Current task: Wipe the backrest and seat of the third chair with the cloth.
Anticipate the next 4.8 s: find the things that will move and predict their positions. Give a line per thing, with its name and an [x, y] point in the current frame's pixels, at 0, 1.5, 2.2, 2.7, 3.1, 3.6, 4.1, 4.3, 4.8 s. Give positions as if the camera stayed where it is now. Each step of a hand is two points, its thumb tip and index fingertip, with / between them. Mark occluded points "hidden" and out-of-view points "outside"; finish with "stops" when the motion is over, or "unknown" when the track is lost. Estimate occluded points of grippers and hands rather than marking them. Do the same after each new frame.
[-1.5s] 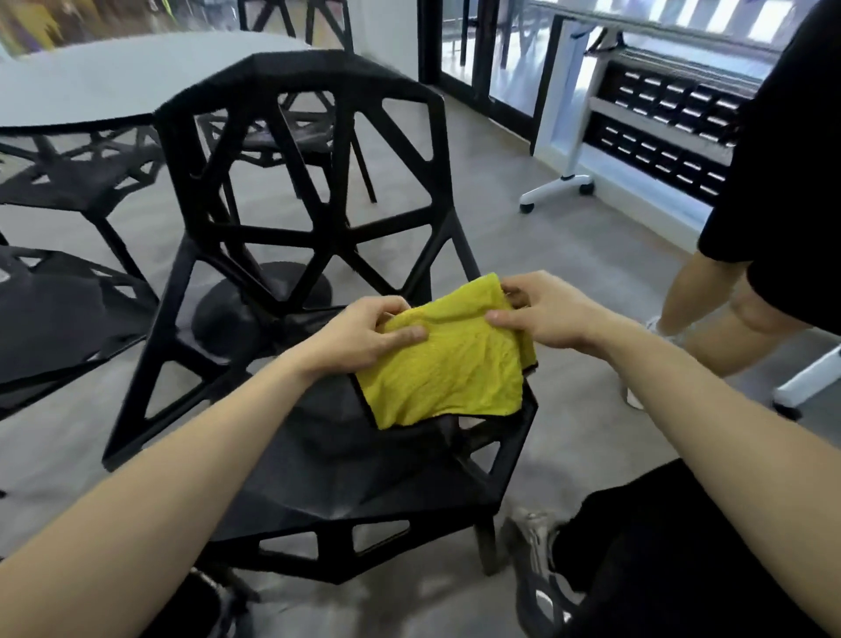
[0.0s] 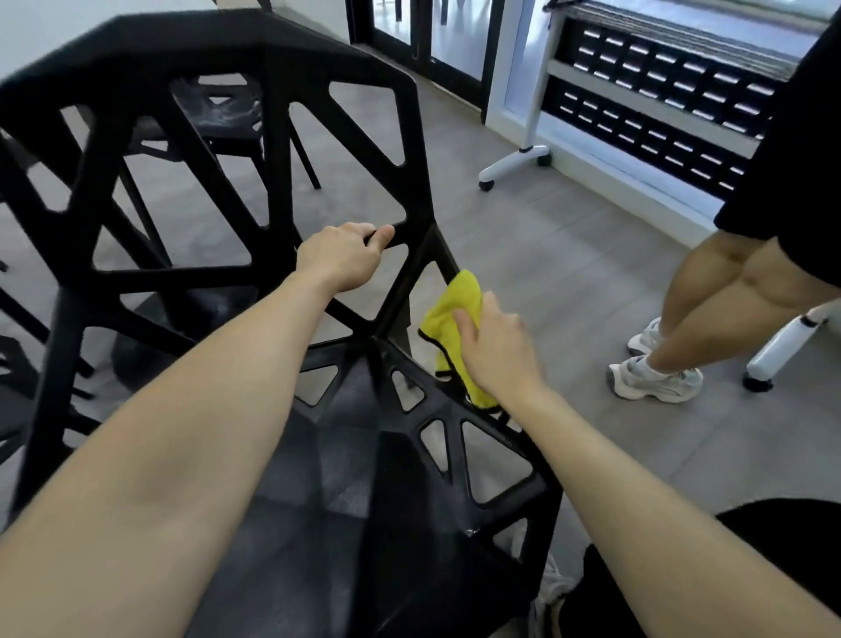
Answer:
yellow cloth with black trim: [453, 329] [532, 454] [559, 405] [475, 356] [398, 343] [333, 343] [350, 342] [335, 356] [358, 281]
left hand: [388, 222]/[379, 236] [446, 344]/[445, 360] [522, 420]/[515, 328] [409, 401]/[393, 384] [296, 378]/[290, 343] [299, 370]/[294, 336] stops
right hand: [462, 311]/[481, 320] [519, 445]/[551, 450] [521, 382]/[531, 343] [460, 409]/[462, 347] [404, 366]/[394, 335] [337, 356]/[343, 333] [358, 353]/[358, 327] [341, 381]/[338, 345] [387, 296]/[368, 274]

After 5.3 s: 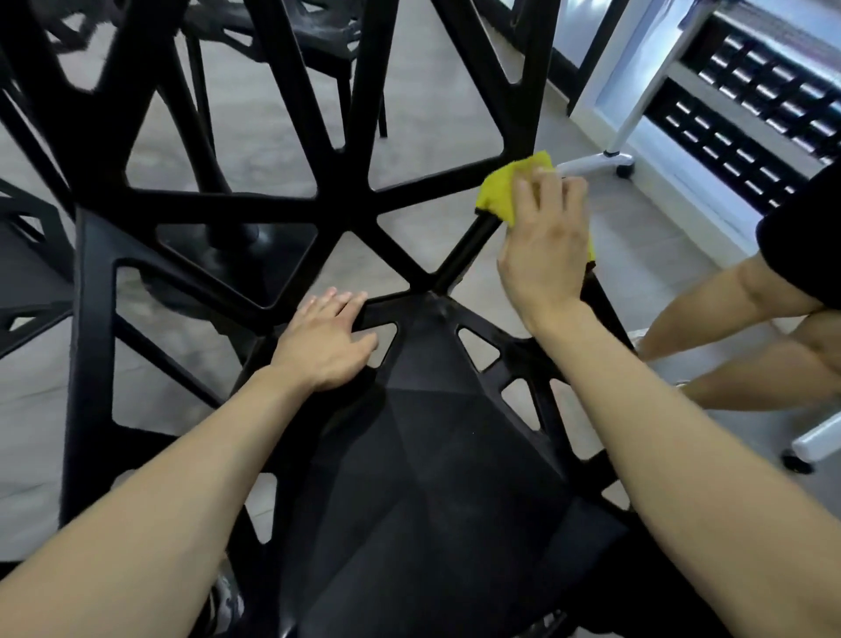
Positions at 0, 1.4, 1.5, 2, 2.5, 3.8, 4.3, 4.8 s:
yellow cloth with black trim: [515, 191] [508, 471] [489, 466] [390, 401] [356, 324] [564, 433] [516, 505] [537, 344]
left hand: [370, 332]/[361, 289] [402, 406]/[362, 352] [398, 410]/[370, 360] [264, 425]/[278, 409] [193, 447]/[181, 455] [401, 377]/[386, 369] [457, 362]/[474, 332] [437, 343]/[475, 306]
right hand: [531, 227]/[530, 187] [504, 519]/[476, 444] [480, 494]/[446, 441] [399, 416]/[376, 376] [349, 349]/[353, 307] [549, 455]/[554, 412] [519, 537]/[500, 487] [556, 366]/[530, 338]

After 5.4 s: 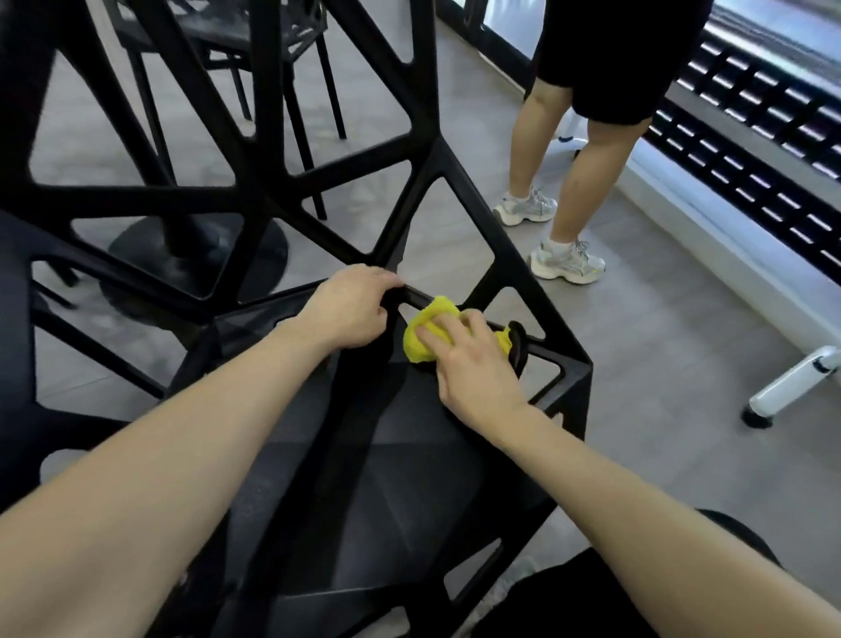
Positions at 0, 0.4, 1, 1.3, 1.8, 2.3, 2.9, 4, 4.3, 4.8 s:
yellow cloth with black trim: [436, 329] [448, 325] [447, 323] [566, 368] [457, 405] [440, 388] [487, 414] [294, 395] [172, 492] [236, 387]
left hand: [369, 309]/[397, 282] [346, 282]/[353, 249] [379, 299]/[377, 248] [427, 332]/[446, 288] [408, 592]/[384, 419] [360, 555]/[302, 414] [166, 457]/[148, 441] [110, 439]/[137, 403] [56, 397]/[57, 363] [100, 358]/[68, 319]
right hand: [448, 362]/[424, 334] [461, 356]/[443, 323] [453, 352]/[436, 325] [596, 399]/[551, 362] [470, 424]/[468, 387] [444, 399]/[449, 356] [487, 428]/[500, 388] [294, 402]/[310, 367] [164, 528]/[167, 452] [227, 418]/[241, 352]

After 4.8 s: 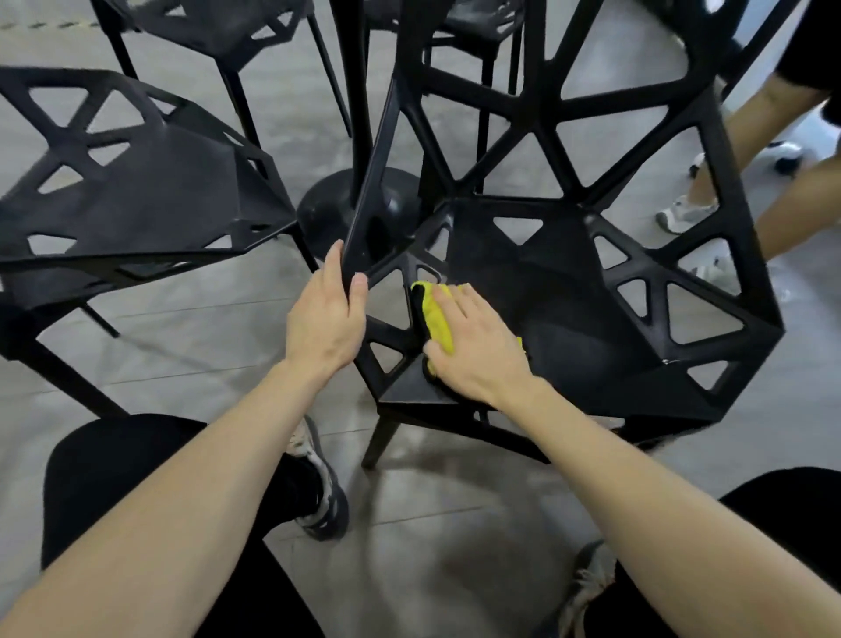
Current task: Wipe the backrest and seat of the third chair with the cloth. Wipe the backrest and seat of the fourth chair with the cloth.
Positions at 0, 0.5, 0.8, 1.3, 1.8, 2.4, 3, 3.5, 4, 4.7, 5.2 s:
yellow cloth with black trim: [438, 320] [507, 364] [490, 304] [430, 77] [758, 138] outside outside outside [729, 265] outside outside
black geometric lattice chair: [526, 230] [526, 230] [526, 230] [526, 230] [508, 250] [681, 323] [733, 363] [701, 299] [568, 200] [609, 168] [609, 168]
left hand: [359, 271]/[338, 239] [484, 328]/[455, 298] [482, 284]/[465, 263] [445, 76]/[446, 80] [753, 93]/[726, 120] outside outside outside [776, 176]/[731, 198] outside outside
right hand: [433, 341]/[441, 293] [509, 394]/[503, 342] [501, 314]/[493, 278] [726, 2]/[697, 23] outside outside outside outside outside outside outside

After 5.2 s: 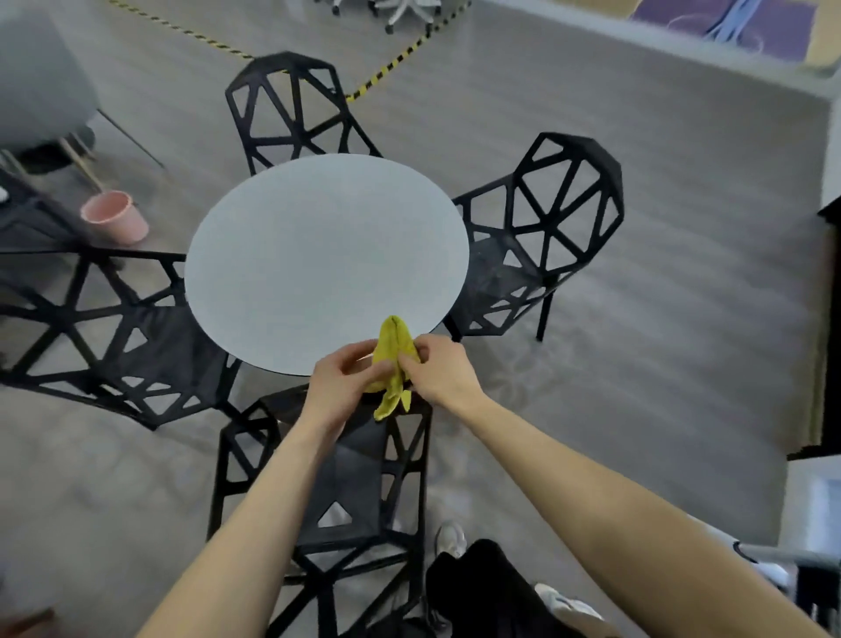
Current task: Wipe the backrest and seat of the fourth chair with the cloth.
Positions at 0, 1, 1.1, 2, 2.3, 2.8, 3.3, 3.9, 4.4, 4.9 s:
yellow cloth with black trim: [393, 364] [661, 129] [675, 107] [602, 6] [564, 25] [518, 61] [471, 128] [535, 68] [565, 63] [574, 71]
black geometric lattice chair: [526, 243] [526, 243] [526, 243] [526, 243] [526, 243] [526, 243] [516, 234] [552, 176] stops
left hand: [388, 369]/[384, 348] [666, 122]/[644, 116] [682, 118]/[667, 107] [572, 12]/[571, 9] [549, 17]/[547, 35] [523, 60]/[518, 49] [529, 151]/[547, 163] [537, 77]/[550, 114] [568, 58]/[585, 68] [603, 59]/[602, 59]
right hand: [403, 354]/[406, 366] [658, 128]/[681, 134] [679, 108]/[694, 113] outside [564, 13]/[566, 10] [513, 60]/[496, 67] [470, 126]/[464, 125] [533, 72]/[534, 73] [546, 70]/[558, 65] [577, 73]/[574, 86]

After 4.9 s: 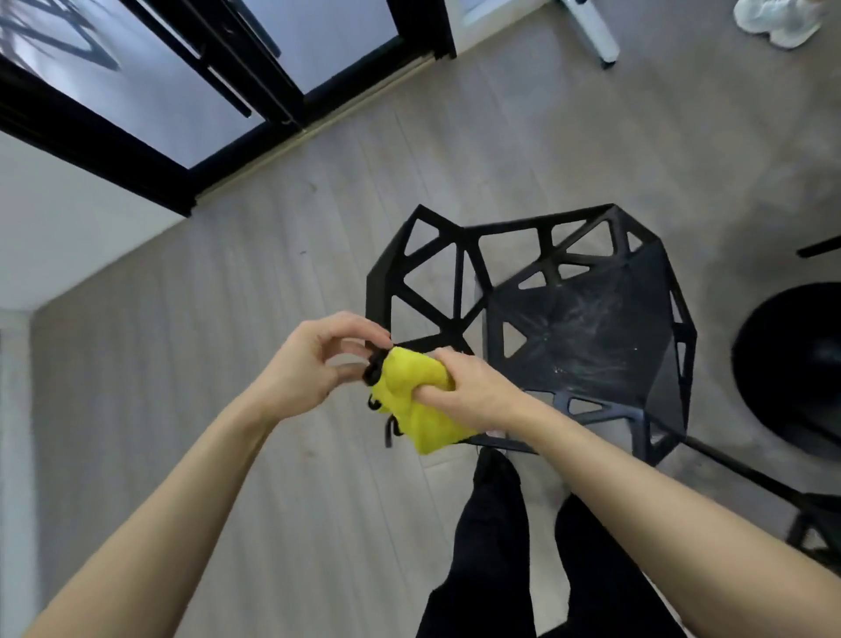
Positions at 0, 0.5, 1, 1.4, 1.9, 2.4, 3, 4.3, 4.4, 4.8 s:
yellow cloth with black trim: [418, 397] [425, 219] [395, 231] [420, 237] [424, 220] [427, 315] [434, 290] [464, 281] [457, 240] [466, 249]
left hand: [355, 368]/[382, 351] [361, 257]/[386, 263] [360, 255]/[384, 264] [356, 255]/[381, 269] [357, 254]/[381, 269] [358, 252]/[383, 267] [358, 255]/[383, 267] [357, 257]/[377, 270] stops
right hand: [414, 391]/[428, 381] [414, 228]/[431, 202] [392, 242]/[391, 215] [424, 255]/[429, 226] [426, 222]/[438, 199] [421, 301]/[427, 285] [441, 263]/[454, 251] [468, 257]/[479, 248] [449, 229]/[468, 215] [468, 265]/[476, 229]

